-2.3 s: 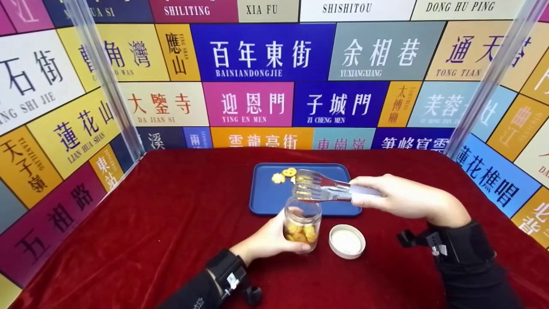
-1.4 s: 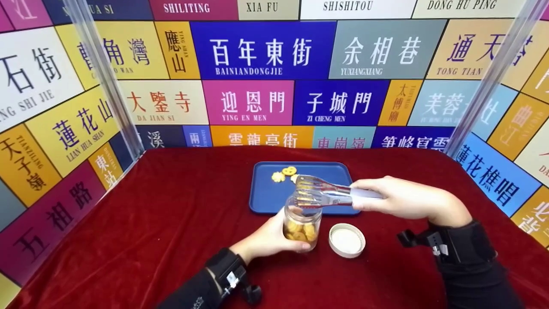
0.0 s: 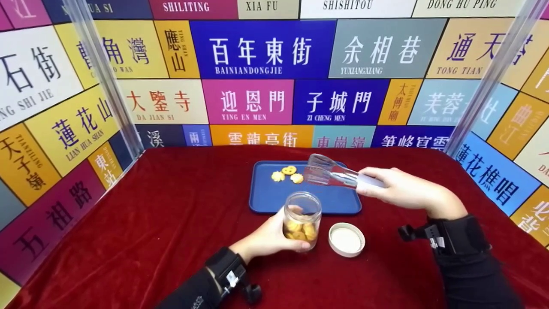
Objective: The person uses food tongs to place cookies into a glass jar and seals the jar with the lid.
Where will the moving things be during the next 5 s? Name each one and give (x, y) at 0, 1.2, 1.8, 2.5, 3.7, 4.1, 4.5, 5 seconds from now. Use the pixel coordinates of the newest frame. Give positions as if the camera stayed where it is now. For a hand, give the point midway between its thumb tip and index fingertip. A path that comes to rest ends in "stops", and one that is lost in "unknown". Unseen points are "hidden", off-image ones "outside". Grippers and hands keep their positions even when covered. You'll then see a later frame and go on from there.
metal tongs with white handles: (352, 179) (331, 177) (325, 181) (334, 183) (357, 179) (360, 165) (355, 168) (351, 177)
flower-shaped cookie: (297, 178) (297, 178) (297, 178) (308, 179) (328, 169) (328, 154) (317, 161) (309, 173)
right hand: (360, 184) (335, 181) (327, 181) (337, 183) (360, 180) (366, 168) (362, 170) (358, 179)

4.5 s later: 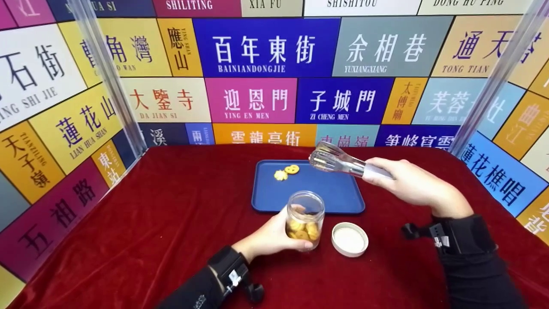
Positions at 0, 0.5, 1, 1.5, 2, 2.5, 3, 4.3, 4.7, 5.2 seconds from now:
metal tongs with white handles: (359, 167) (355, 176) (350, 193) (350, 193) (350, 193) (349, 192) (356, 177) (315, 171) (313, 171) (321, 174)
flower-shaped cookie: (320, 160) (313, 173) (309, 193) (309, 194) (309, 194) (307, 216) (307, 216) hidden hidden hidden
right hand: (366, 170) (362, 178) (362, 196) (363, 198) (362, 198) (363, 198) (364, 182) (321, 175) (320, 176) (330, 178)

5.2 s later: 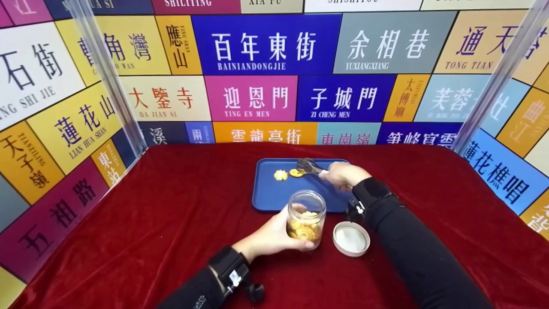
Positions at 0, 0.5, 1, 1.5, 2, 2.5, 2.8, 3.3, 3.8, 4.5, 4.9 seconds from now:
metal tongs with white handles: (323, 173) (329, 171) (324, 177) (326, 180) (333, 180) (347, 179) (355, 174) (355, 165) (350, 170) (340, 198) (341, 195)
round smiley-face cookie: (297, 173) (303, 172) (300, 171) (304, 173) (310, 173) (322, 172) (327, 164) (322, 154) (315, 160) (303, 198) (303, 195)
right hand: (331, 177) (335, 175) (331, 176) (331, 183) (339, 182) (353, 184) (361, 177) (364, 171) (362, 178) (357, 202) (357, 201)

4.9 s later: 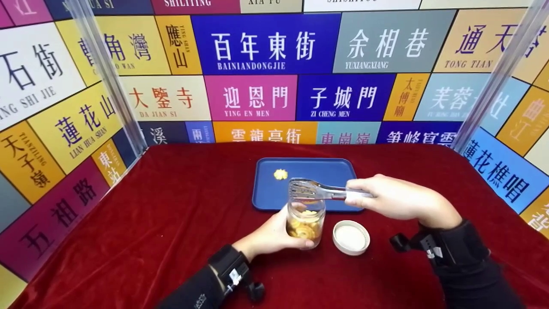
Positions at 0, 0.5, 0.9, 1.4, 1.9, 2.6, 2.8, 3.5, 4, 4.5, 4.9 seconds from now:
metal tongs with white handles: (341, 193) (339, 194) (339, 189) (346, 173) (347, 179) (321, 175) (311, 174) (305, 176) (309, 177) (328, 183) (343, 191)
round smiley-face cookie: (303, 194) (301, 230) stops
flower-shaped cookie: (280, 174) (280, 174) (280, 174) (280, 174) (280, 174) (280, 174) (280, 174) (281, 173) (286, 172) (304, 179) (317, 184)
right hand: (357, 199) (355, 200) (354, 198) (354, 182) (352, 186) (325, 181) (317, 179) (311, 178) (315, 178) (333, 183) (349, 194)

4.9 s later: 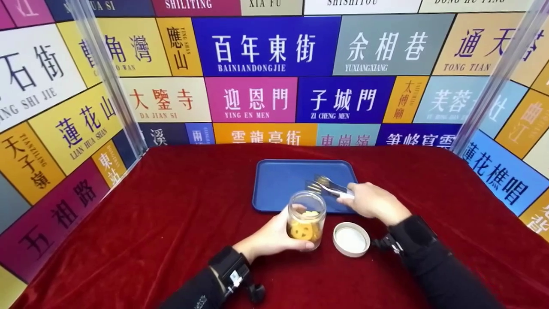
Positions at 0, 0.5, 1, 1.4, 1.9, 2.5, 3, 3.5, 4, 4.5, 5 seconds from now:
metal tongs with white handles: (343, 193) (355, 188) (363, 175) (367, 170) (358, 181) (351, 194) (350, 197) (350, 198) (353, 189) (382, 166) (399, 179)
flower-shaped cookie: (317, 185) (326, 181) (331, 168) (330, 160) (312, 176) (308, 193) (308, 197) (304, 214) (304, 214) hidden hidden
right hand: (348, 195) (361, 193) (371, 182) (373, 176) (367, 187) (363, 202) (362, 203) (363, 205) (365, 196) (384, 171) (401, 184)

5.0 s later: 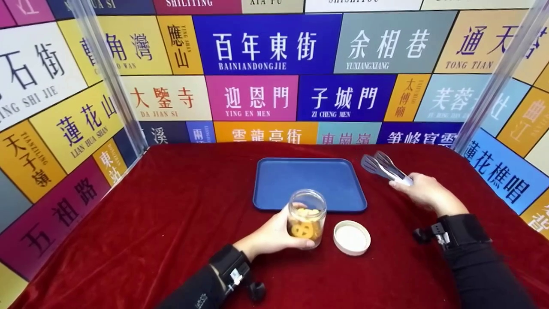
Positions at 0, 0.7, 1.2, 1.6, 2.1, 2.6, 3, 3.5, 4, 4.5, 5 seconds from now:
metal tongs with white handles: (401, 178) (401, 188) (401, 193) (402, 194) (401, 187) stops
round white jar lid: (352, 238) (352, 238) (352, 238) (352, 238) (352, 238) (352, 238) (347, 238) (348, 232) (351, 212) (347, 202) (347, 201)
right hand: (402, 182) (405, 193) (409, 199) (409, 200) (401, 183) (355, 221) (351, 241) (351, 233) (350, 211) (344, 199) (344, 197)

